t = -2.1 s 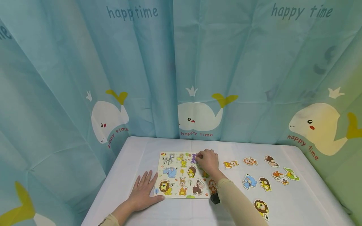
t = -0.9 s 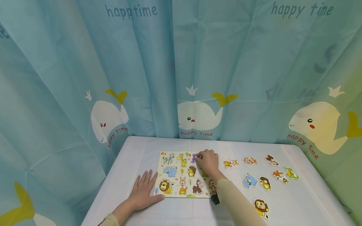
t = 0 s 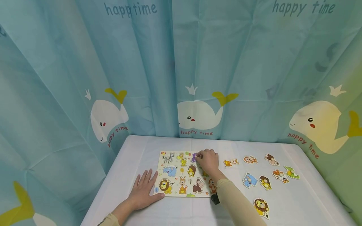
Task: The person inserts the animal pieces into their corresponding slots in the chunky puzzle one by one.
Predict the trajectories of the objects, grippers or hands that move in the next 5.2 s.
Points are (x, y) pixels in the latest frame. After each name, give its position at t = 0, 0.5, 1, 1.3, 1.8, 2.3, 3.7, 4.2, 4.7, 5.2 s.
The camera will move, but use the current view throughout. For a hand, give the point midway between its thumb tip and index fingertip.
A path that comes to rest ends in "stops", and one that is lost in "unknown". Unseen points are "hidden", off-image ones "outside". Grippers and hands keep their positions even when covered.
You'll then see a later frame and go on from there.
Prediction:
right hand: (196, 158) (196, 158) (204, 152) (210, 148) (225, 147) (243, 144) (280, 155) (284, 161) (287, 170) (287, 176)

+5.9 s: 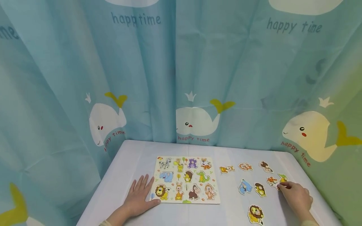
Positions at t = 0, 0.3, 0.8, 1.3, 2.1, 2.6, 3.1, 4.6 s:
orange fox puzzle piece: (274, 183) (274, 182) (273, 182) (271, 180) (270, 180) (268, 181) (269, 181) (263, 173)
right hand: (281, 187) (278, 186) (276, 184) (275, 182) (273, 180) (271, 180) (272, 183) (265, 175)

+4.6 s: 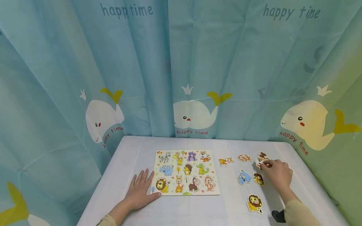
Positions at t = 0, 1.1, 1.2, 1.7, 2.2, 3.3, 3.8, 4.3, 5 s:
orange fox puzzle piece: (262, 164) (231, 153) (228, 153) (219, 153) (213, 154) (206, 155) stops
right hand: (264, 166) (231, 155) (229, 155) (221, 155) (215, 155) (207, 157) stops

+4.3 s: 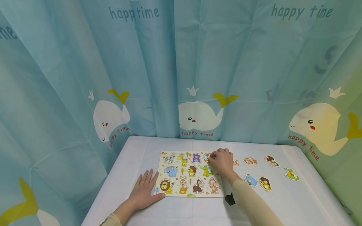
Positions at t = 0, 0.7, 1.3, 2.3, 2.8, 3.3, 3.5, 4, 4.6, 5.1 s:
right hand: (210, 159) (210, 159) (210, 160) (219, 156) (237, 159) (247, 173) (250, 179) (253, 182) (250, 182) (249, 183)

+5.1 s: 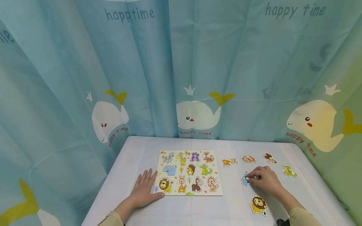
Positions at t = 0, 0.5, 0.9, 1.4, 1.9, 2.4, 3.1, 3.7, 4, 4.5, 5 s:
blue elephant puzzle piece: (248, 179) (247, 179) (246, 179) (244, 177) (244, 178) (240, 173) (221, 166) (201, 167) (190, 167) (180, 168) (172, 168)
right hand: (248, 181) (247, 180) (248, 179) (247, 179) (247, 179) (243, 175) (223, 167) (201, 167) (192, 169) (180, 168) (173, 168)

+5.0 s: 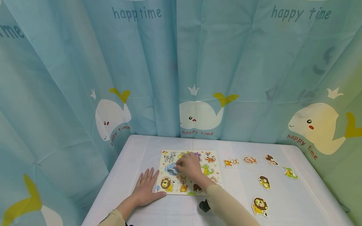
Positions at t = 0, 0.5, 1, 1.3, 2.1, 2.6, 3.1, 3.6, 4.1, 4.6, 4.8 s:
right hand: (175, 167) (172, 167) (171, 168) (170, 169) (170, 169) (170, 169) (170, 169) (178, 163) (201, 155) (228, 156) (243, 158)

